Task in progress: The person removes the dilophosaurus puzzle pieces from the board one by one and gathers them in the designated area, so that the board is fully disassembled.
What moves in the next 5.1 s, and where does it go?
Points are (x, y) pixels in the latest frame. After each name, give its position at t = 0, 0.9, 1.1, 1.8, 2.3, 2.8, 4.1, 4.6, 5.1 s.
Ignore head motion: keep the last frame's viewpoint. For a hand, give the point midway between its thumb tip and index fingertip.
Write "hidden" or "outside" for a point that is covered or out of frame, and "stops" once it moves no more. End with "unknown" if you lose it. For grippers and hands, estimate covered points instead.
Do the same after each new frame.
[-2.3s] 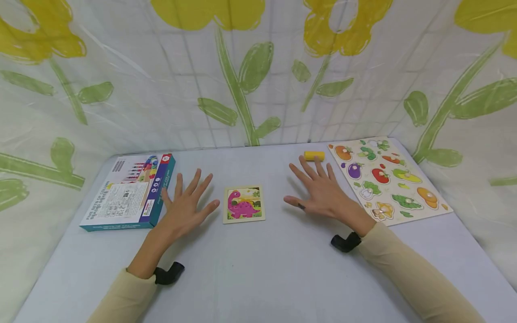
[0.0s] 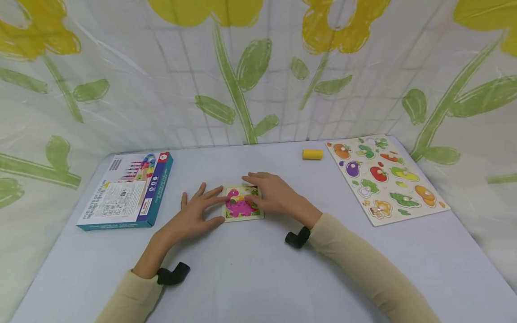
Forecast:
right hand: (240, 189) (228, 189) (228, 189) (227, 191) (228, 191) (229, 190) stops

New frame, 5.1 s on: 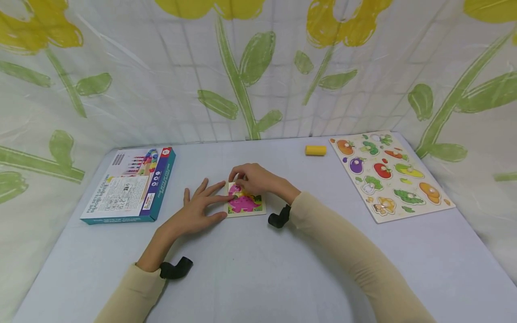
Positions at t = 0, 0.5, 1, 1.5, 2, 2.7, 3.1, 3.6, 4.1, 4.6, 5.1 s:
pink dinosaur head puzzle piece: (234, 188) (234, 187) (239, 186) (256, 184) (271, 184) (272, 186) (272, 186) (271, 187) (271, 187) (271, 187) hidden
right hand: (230, 183) (231, 182) (236, 180) (254, 178) (269, 179) (270, 180) (269, 184) (268, 186) (267, 184) (249, 184) (238, 190)

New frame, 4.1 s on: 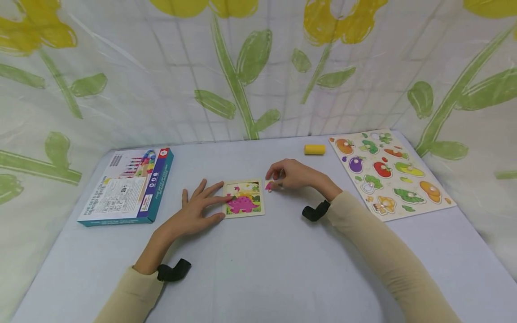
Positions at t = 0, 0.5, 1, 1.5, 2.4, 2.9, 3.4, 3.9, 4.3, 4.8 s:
right hand: (266, 184) (248, 185) (236, 190) (236, 192) (236, 192) (236, 190) (238, 183) stops

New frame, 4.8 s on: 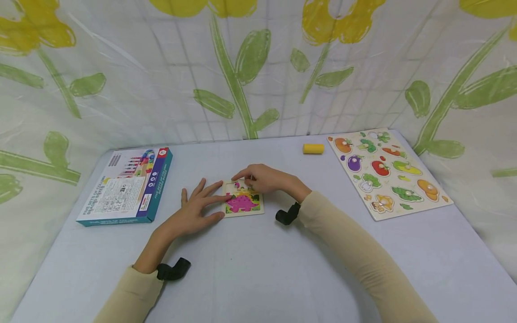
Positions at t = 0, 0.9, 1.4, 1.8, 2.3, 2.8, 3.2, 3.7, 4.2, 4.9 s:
cream puzzle piece with pink tab: (241, 184) (242, 182) (254, 178) (267, 179) (280, 181) stops
right hand: (235, 182) (237, 180) (252, 176) (266, 177) (277, 177) stops

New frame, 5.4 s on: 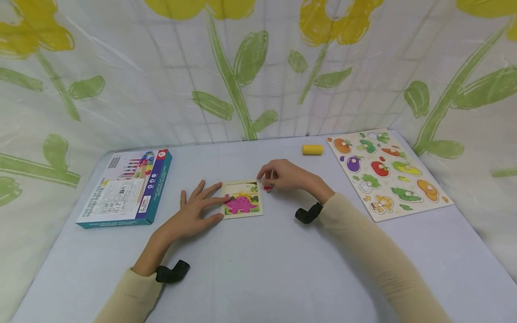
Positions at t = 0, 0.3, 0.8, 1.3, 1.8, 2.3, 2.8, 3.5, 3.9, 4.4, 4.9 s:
green foliage puzzle piece: (253, 187) (253, 187) (253, 187) (253, 187) (253, 187) (252, 188) (252, 187) (252, 185) (253, 184) (267, 182) (284, 182)
right hand: (258, 183) (249, 189) (246, 193) (246, 193) (246, 193) (247, 187) (246, 184) (247, 183) (249, 181) (264, 178) (282, 177)

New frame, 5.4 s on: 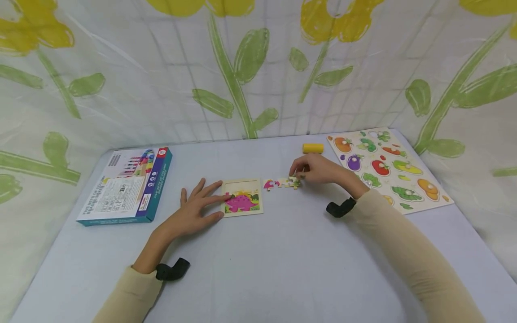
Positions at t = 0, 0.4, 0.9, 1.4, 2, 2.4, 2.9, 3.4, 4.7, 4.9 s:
right hand: (292, 176) (293, 177) (293, 177) (293, 178) (283, 176) (265, 182) (243, 188) (234, 194) stops

